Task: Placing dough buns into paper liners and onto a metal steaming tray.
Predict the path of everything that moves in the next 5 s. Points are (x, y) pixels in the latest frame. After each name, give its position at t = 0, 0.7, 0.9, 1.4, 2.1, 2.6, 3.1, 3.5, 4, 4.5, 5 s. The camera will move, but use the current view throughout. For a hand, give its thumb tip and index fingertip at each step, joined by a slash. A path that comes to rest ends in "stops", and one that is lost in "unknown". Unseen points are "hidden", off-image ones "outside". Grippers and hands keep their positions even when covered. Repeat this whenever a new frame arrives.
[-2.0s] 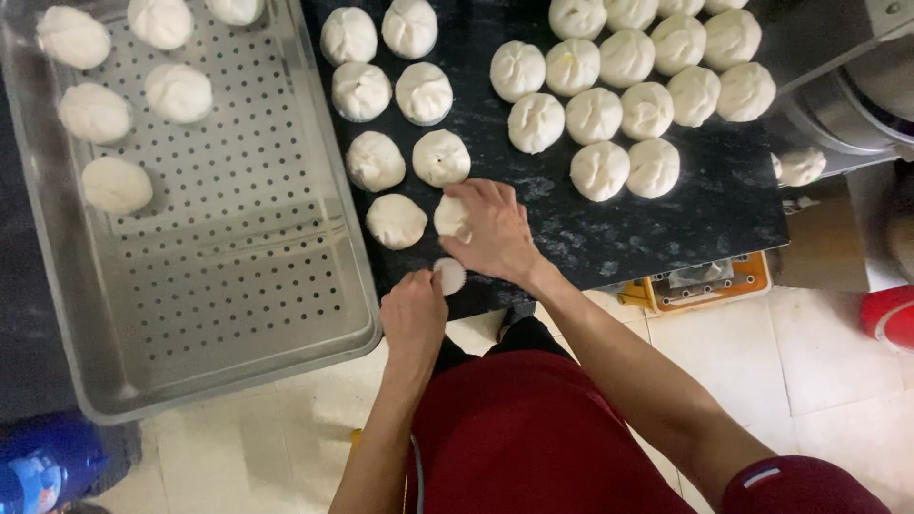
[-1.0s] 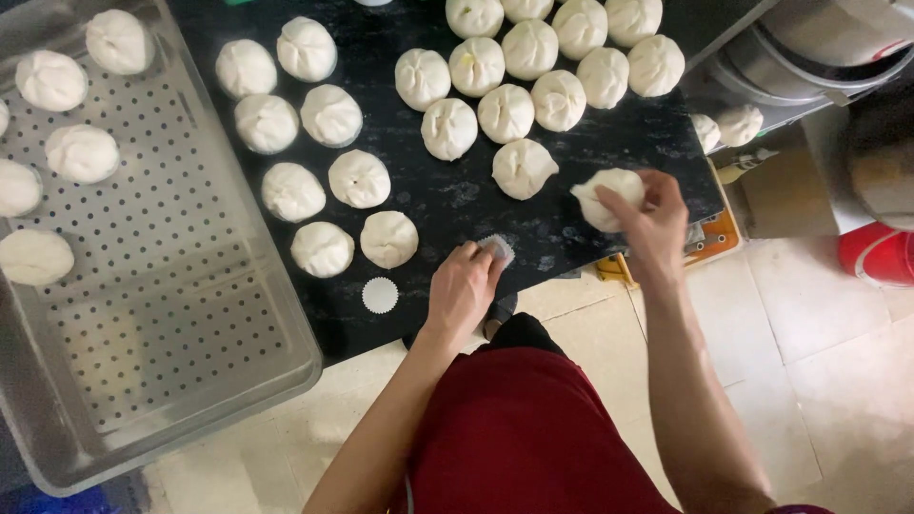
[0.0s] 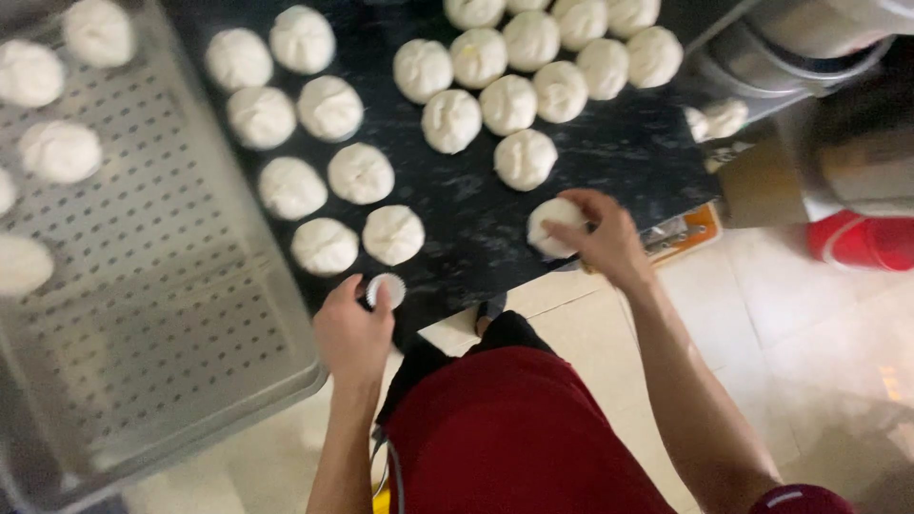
white dough bun: (556, 227) (666, 189) stops
white dough bun: (524, 158) (524, 158) (510, 172) (532, 179) (514, 234) (463, 240) (650, 123) stops
white dough bun: (653, 57) (653, 57) (653, 57) (653, 57) (653, 57) (653, 57) (653, 57) (653, 57) (635, 62) (656, 134) (523, 237)
white paper liner: (386, 291) (355, 300) (444, 294) (476, 249) (470, 237) hidden hidden hidden hidden hidden hidden
white paper liner: hidden hidden (360, 289) (360, 289) (360, 289) (360, 289) (354, 291) (358, 280) (480, 237) (510, 236) (487, 238)
left hand: (380, 280)/(360, 273) (341, 308)/(341, 316) (423, 291)/(418, 285) (486, 257)/(481, 250) (502, 263)/(472, 212) (359, 284)/(340, 289) (345, 292)/(343, 308) (338, 290)/(333, 296) (461, 242)/(452, 233) (507, 247)/(501, 229) (509, 262)/(488, 208)
right hand: (550, 228)/(566, 195) (611, 179)/(639, 141) (489, 179)/(526, 137) (517, 191)/(551, 155) (504, 251)/(522, 194) (466, 251)/(475, 200) (633, 129)/(664, 88) (641, 84)/(672, 77) (614, 66)/(641, 50) (637, 137)/(660, 105) (518, 243)/(529, 190)

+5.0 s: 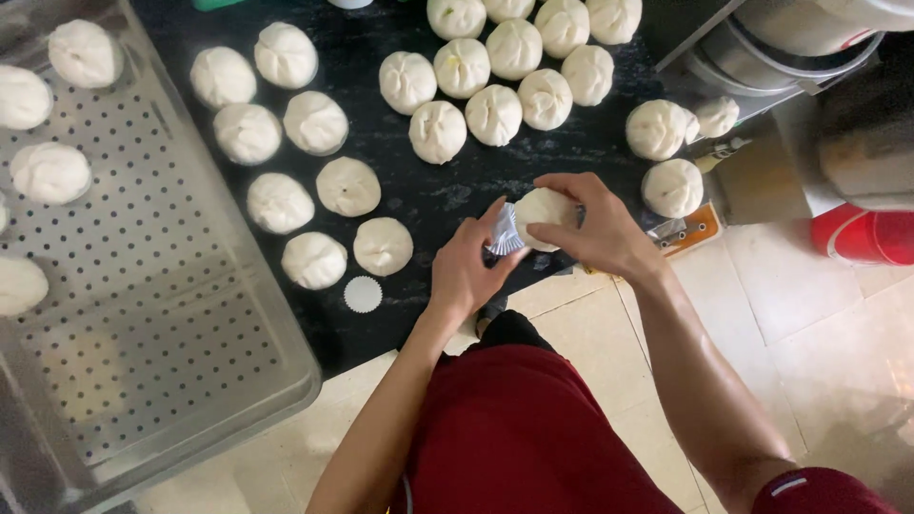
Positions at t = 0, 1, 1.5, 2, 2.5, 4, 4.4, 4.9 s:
white dough bun: (544, 218) (591, 164) (589, 152) stops
white dough bun: (587, 74) (587, 74) (579, 76) (637, 103) (526, 208) (614, 205) stops
white dough bun: (544, 99) (544, 99) (544, 99) (544, 99) (544, 99) (557, 93) (547, 96) (557, 148)
white paper liner: (363, 294) (359, 291) (410, 273) (482, 240) (489, 225) hidden hidden hidden
white paper liner: hidden hidden (360, 273) (360, 273) (360, 273) (364, 277) (424, 259) (467, 238)
left hand: (523, 254)/(501, 201) (351, 292)/(346, 302) (397, 280)/(394, 270) (488, 241)/(482, 234) (519, 251)/(480, 198) (351, 286)/(346, 295) (406, 265)/(404, 262) (473, 246)/(467, 238)
right hand: (533, 234)/(543, 182) (580, 154)/(602, 108) (558, 72)/(587, 58) (620, 109)/(654, 78) (518, 226)/(525, 176) (551, 112)/(568, 60) (535, 99)/(549, 73) (558, 159)/(567, 121)

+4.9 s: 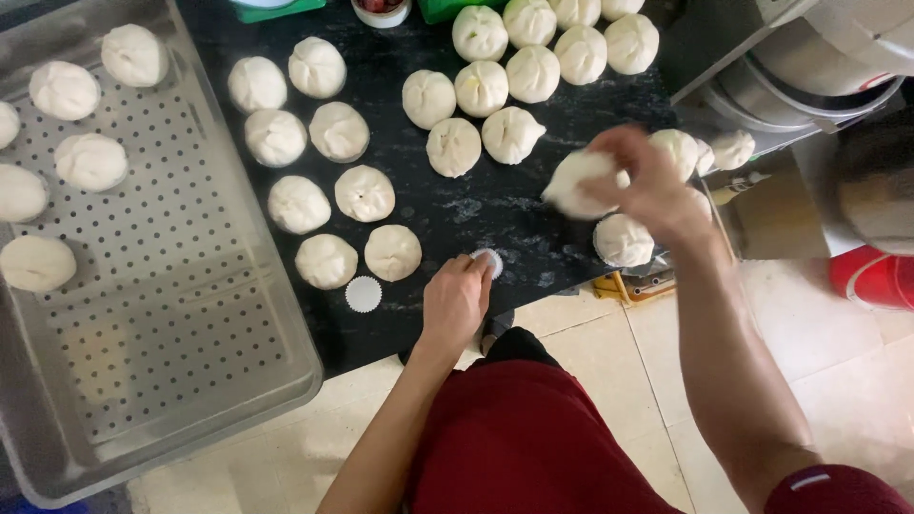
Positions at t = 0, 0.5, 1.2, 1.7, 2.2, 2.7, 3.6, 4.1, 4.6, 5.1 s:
white dough bun: (583, 184) (534, 234) (499, 253) (542, 223) (650, 99) (673, 94) stops
white dough bun: (631, 43) (631, 43) (631, 43) (631, 43) (631, 43) (641, 37) (636, 124) (561, 228) (505, 232) (572, 166)
white paper liner: (363, 294) (363, 294) (363, 294) (373, 303) (355, 291) (378, 278) (520, 226) (510, 230) (484, 237) hidden
left hand: (490, 269)/(484, 259) (507, 271)/(485, 238) (448, 283)/(436, 265) (372, 296)/(359, 304) (344, 300)/(343, 318) (361, 292)/(349, 295) (519, 243)/(505, 229) (534, 256)/(499, 209) (403, 279)/(393, 274) (381, 291)/(373, 303)
right hand: (579, 190)/(589, 153) (522, 260)/(526, 203) (502, 274)/(493, 225) (540, 242)/(543, 189) (634, 115)/(653, 69) (634, 42)/(663, 23) (616, 142)/(628, 97) (556, 262)/(547, 205) (511, 258)/(494, 209) (562, 194)/(562, 142)

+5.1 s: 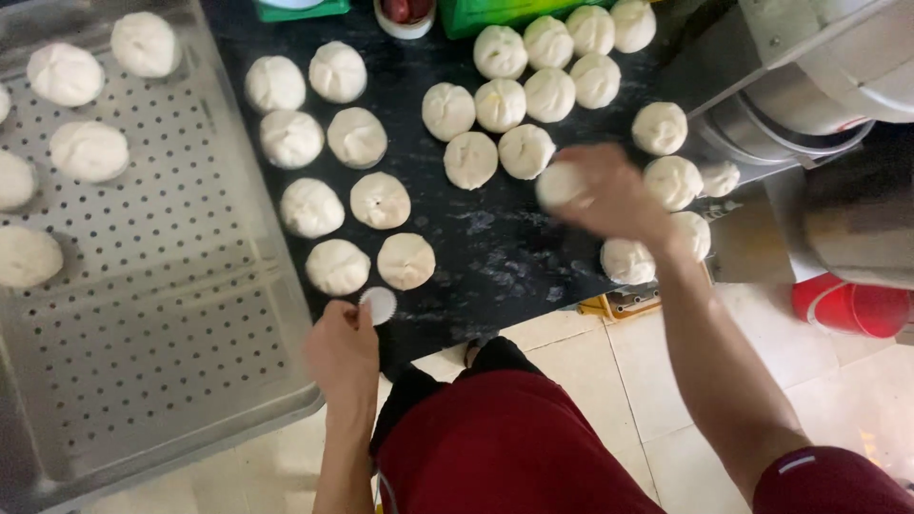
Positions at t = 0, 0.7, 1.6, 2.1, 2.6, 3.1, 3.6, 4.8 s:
white dough bun: (563, 187) (618, 141) stops
white dough bun: (594, 80) (592, 75) (612, 153) (536, 250) (539, 232) (556, 206) stops
white dough bun: (631, 24) (631, 24) (631, 24) (631, 24) (631, 24) (631, 24) (618, 21) (684, 99)
white paper liner: (377, 304) (381, 292) (508, 253) (507, 259) hidden hidden hidden hidden
white paper liner: hidden hidden (370, 305) (370, 305) (370, 305) (376, 296) (374, 282) (430, 262)
left hand: (366, 305)/(357, 317) (371, 299)/(362, 296) (510, 265)/(493, 231) (484, 270)/(464, 243) (364, 300)/(344, 305) (362, 299)/(354, 308) (366, 287)/(354, 290) (412, 273)/(404, 269)
right hand: (552, 214)/(553, 162) (587, 54)/(611, 59) (599, 169)/(620, 121) (528, 268)/(526, 203) (534, 244)/(539, 175) (571, 141)/(591, 110) (608, 46)/outside (656, 131)/(680, 68)

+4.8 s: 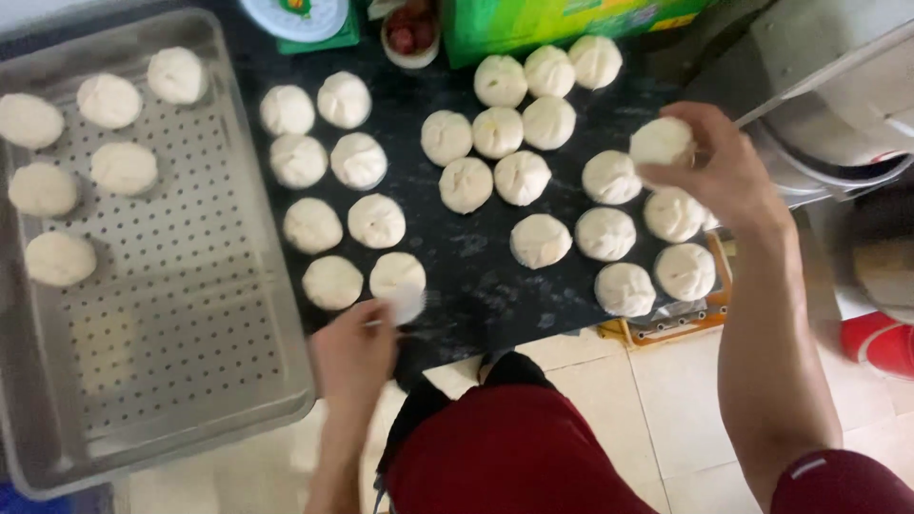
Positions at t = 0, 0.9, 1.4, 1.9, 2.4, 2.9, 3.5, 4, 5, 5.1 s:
white dough bun: (663, 147) (529, 328) (484, 319) (559, 317) stops
white dough bun: (594, 61) (594, 61) (594, 61) (594, 61) (594, 61) (584, 74) (610, 105) (603, 117) (486, 290) (486, 290)
white paper liner: (404, 303) (485, 318) (467, 319) hidden hidden hidden hidden hidden hidden hidden
white paper liner: hidden (339, 368) (339, 368) (357, 353) (360, 342) (348, 310) (460, 313) (466, 313) hidden hidden
white paper liner: hidden hidden hidden hidden hidden (373, 342) (373, 342) (373, 342) (404, 338) (405, 337)
left hand: (388, 312)/(382, 306) (517, 345)/(490, 294) (379, 338)/(368, 339) (364, 335)/(359, 341) (351, 341)/(349, 340) (349, 329)/(346, 327) (466, 312)/(460, 306) (490, 318)/(464, 277) (398, 342)/(393, 340) (397, 343)/(392, 338)
right hand: (636, 177)/(663, 113) (518, 356)/(521, 291) (484, 342)/(475, 280) (545, 345)/(552, 274) (579, 144)/(597, 115) (570, 59)/(589, 51) (588, 122)/(626, 63) (580, 146)/(612, 88) (506, 262)/(514, 203) (525, 204)/(550, 159)

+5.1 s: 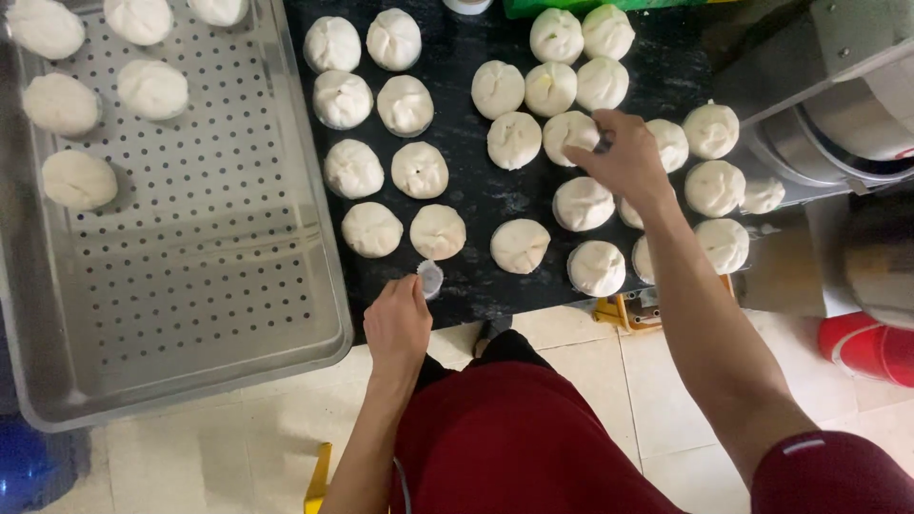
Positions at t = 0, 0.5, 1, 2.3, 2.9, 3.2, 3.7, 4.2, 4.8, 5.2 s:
white dough bun: (570, 138) (567, 139) (569, 185) (375, 289) (383, 307) (242, 244) (128, 54) (97, 35) stops
white dough bun: (393, 39) (393, 39) (393, 39) (393, 39) (393, 39) (393, 39) (393, 39) (393, 39) (299, 21) (148, 143)
white paper liner: (428, 278) (435, 278) (424, 305) (386, 282) hidden hidden hidden hidden hidden hidden
perforated metal steaming tray: (174, 171) (174, 171) (174, 171) (174, 171) (174, 171) (174, 171) (182, 169) (204, 178) (190, 161) (193, 155)
left hand: (420, 284)/(414, 279) (441, 288)/(432, 271) (440, 299)/(415, 283) (393, 331)/(384, 310) (313, 357)/(307, 338) (148, 358)/(136, 340) outside (9, 292)/outside outside (9, 274)/(11, 264)
right hand: (566, 156)/(595, 114) (550, 144)/(583, 110) (549, 201)/(574, 152) (412, 298)/(408, 248) (420, 326)/(411, 264) (334, 261)/(330, 194) (234, 81)/(227, 25) (344, 36)/outside (282, 53)/outside (149, 171)/(136, 111)

